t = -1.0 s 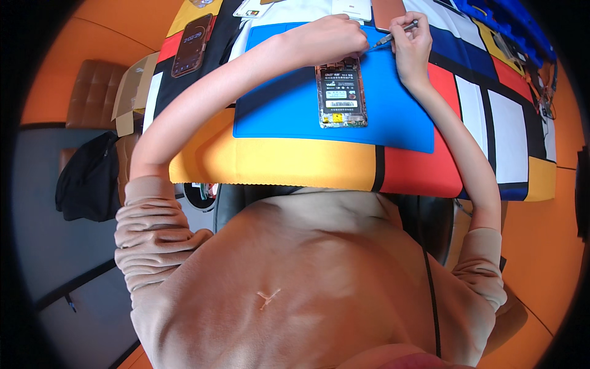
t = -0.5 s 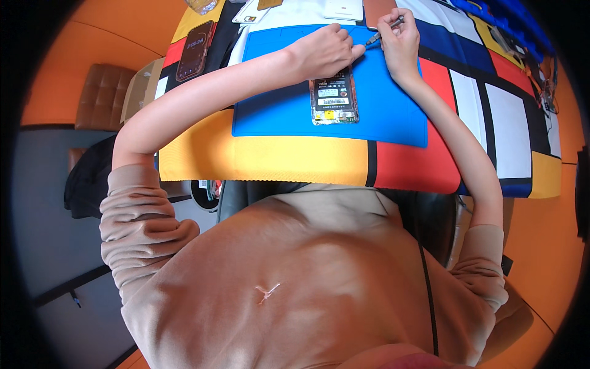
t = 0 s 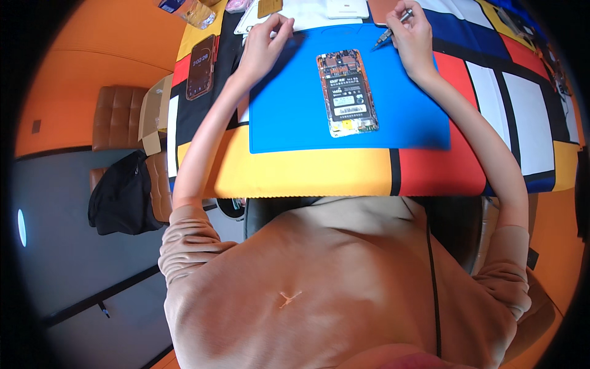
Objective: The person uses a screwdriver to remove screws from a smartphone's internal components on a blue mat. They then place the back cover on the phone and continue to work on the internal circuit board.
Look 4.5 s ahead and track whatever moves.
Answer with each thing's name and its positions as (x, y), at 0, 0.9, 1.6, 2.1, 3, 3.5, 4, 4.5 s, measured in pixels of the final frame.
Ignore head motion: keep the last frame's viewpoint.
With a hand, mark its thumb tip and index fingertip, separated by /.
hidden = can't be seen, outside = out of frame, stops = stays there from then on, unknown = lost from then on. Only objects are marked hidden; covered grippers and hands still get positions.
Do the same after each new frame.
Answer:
left hand: (296, 24)/(291, 29) (298, 40)/(304, 30) (307, 40)/(298, 31) (293, 34)/(291, 27) (331, 82)/(331, 36) (335, 78)/(333, 40) (323, 84)/(333, 44) (339, 166)/(354, 154)
right hand: (391, 18)/(395, 17) (392, 21)/(396, 18) (377, 38)/(374, 10) (377, 36)/(376, 9) (379, 30)/(383, 6) (379, 31)/(384, 7) (383, 29)/(393, 4) (383, 30)/(394, 6)

